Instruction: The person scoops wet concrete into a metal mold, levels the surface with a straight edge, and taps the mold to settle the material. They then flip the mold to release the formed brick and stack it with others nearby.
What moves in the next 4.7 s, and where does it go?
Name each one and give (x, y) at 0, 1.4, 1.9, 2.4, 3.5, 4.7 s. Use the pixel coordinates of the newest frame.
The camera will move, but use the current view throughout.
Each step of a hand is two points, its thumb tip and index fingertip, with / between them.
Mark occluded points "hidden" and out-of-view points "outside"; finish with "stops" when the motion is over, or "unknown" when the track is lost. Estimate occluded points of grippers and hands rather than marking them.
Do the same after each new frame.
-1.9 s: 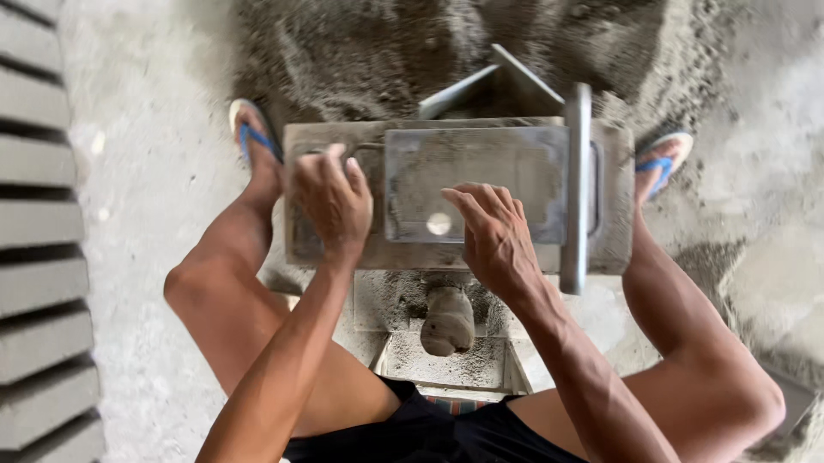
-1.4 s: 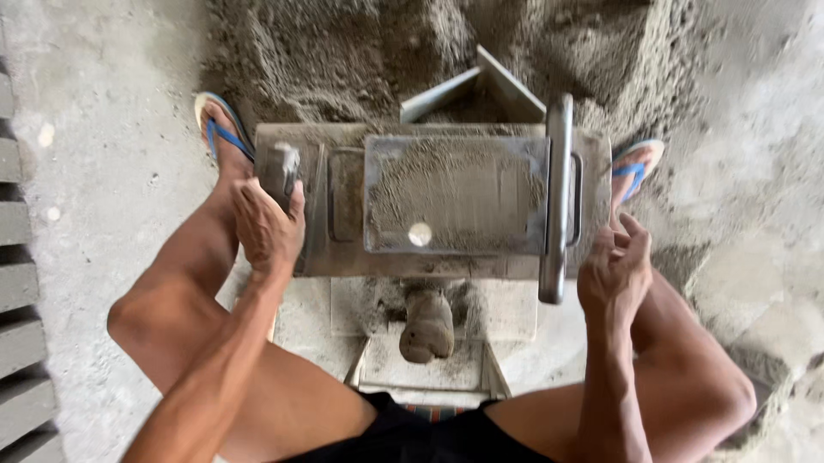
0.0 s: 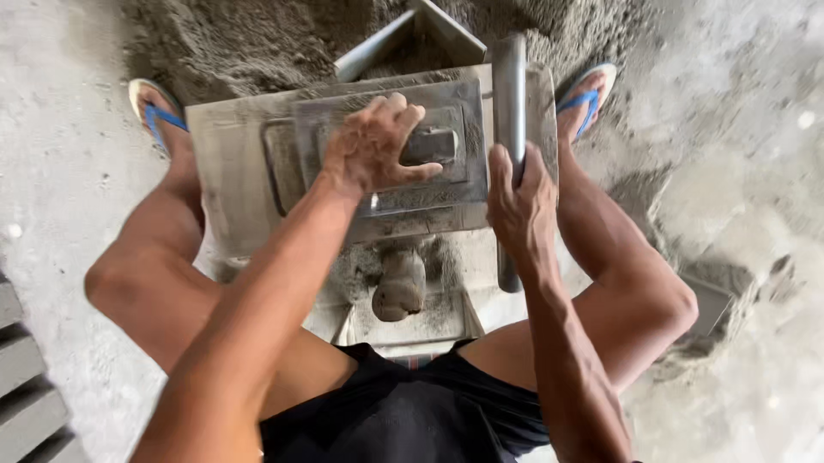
rectangular metal mold with handles: (391, 149) (391, 149) (391, 149) (391, 149) (394, 167) (408, 318)
metal press lid with handle: (406, 148) (382, 162) (372, 170) (387, 176) (396, 171) (408, 330)
metal pipe: (510, 161) (382, 231) (392, 220) (408, 232) (515, 138) (496, 161)
left hand: (439, 187)/(415, 132) (365, 210)/(350, 145) (372, 221)/(350, 139) (368, 215)/(351, 143) (280, 126)/(288, 145) (311, 271)/(316, 287)
right hand: (494, 162)/(500, 168) (372, 205)/(380, 250) (392, 199)/(393, 222) (392, 195)/(398, 224) (531, 130)/(529, 119) (520, 278)/(511, 279)

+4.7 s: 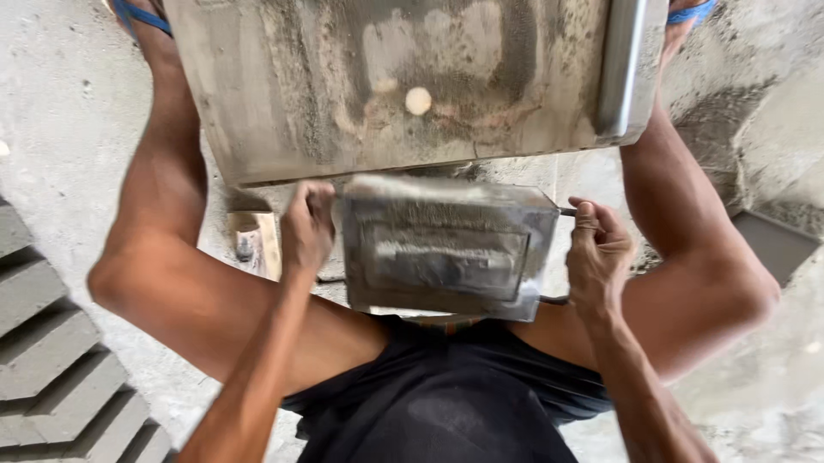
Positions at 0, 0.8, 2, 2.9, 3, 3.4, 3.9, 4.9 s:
rectangular metal mold with handles: (444, 248) (440, 208) (430, 204) stops
metal press lid with handle: (442, 261) (444, 290) (280, 109) (207, 117) stops
fresh concrete brick: hidden (439, 238) (439, 238) (439, 238) (436, 245) (173, 165) hidden hidden
left hand: (324, 186)/(331, 207) (358, 186)/(358, 200) (318, 135)/(267, 109) (322, 191)/(360, 196) (331, 199)/(365, 203) outside/(139, 176) unknown
right hand: (592, 205)/(577, 206) (546, 183)/(545, 184) (305, 109)/(274, 59) (562, 175)/(557, 172) (533, 192)/(516, 199) outside/(328, 42) unknown

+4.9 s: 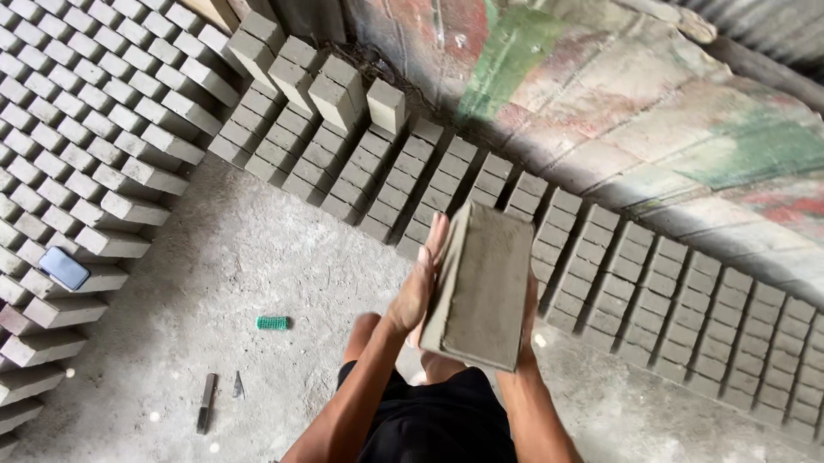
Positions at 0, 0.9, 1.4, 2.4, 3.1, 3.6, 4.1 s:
fresh concrete brick: (484, 286) (354, 129) (377, 123) (383, 130) (378, 138) (378, 138) hidden
dark rectangular base plate: (435, 302) (338, 173) (371, 148) (376, 153) (336, 296) outside outside
left hand: (422, 257)/(441, 223) (338, 122)/(349, 119) (368, 115)/(375, 115) (362, 140)/(359, 137) (348, 252)/(356, 257) outside outside
right hand: (528, 277)/(473, 262) (379, 166)/(384, 158) (396, 128)/(395, 130) (395, 153)/(391, 149) (370, 310)/(388, 314) outside outside

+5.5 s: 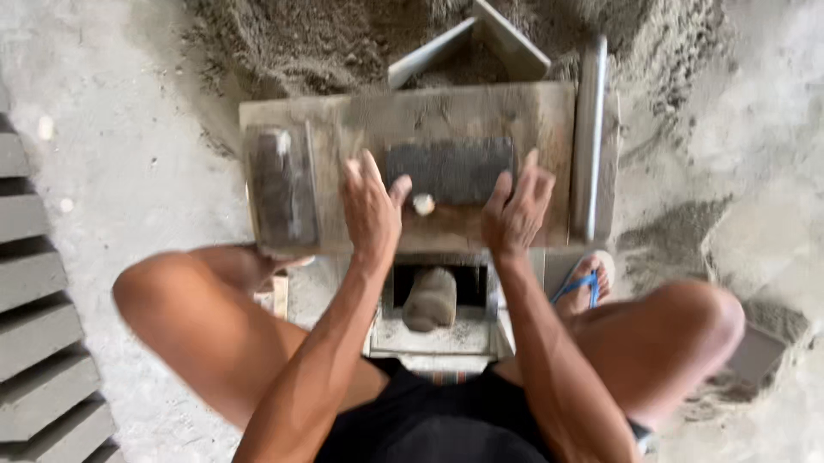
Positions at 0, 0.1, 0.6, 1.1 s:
rectangular metal mold with handles: (439, 286) (439, 286) (439, 286) (443, 316)
left hand: (406, 190)/(371, 168) (373, 187)/(355, 174) (376, 289)/(367, 279) (352, 291)/(360, 305)
right hand: (510, 186)/(532, 162) (533, 184)/(555, 166) (522, 303)/(519, 277) (528, 290)/(526, 299)

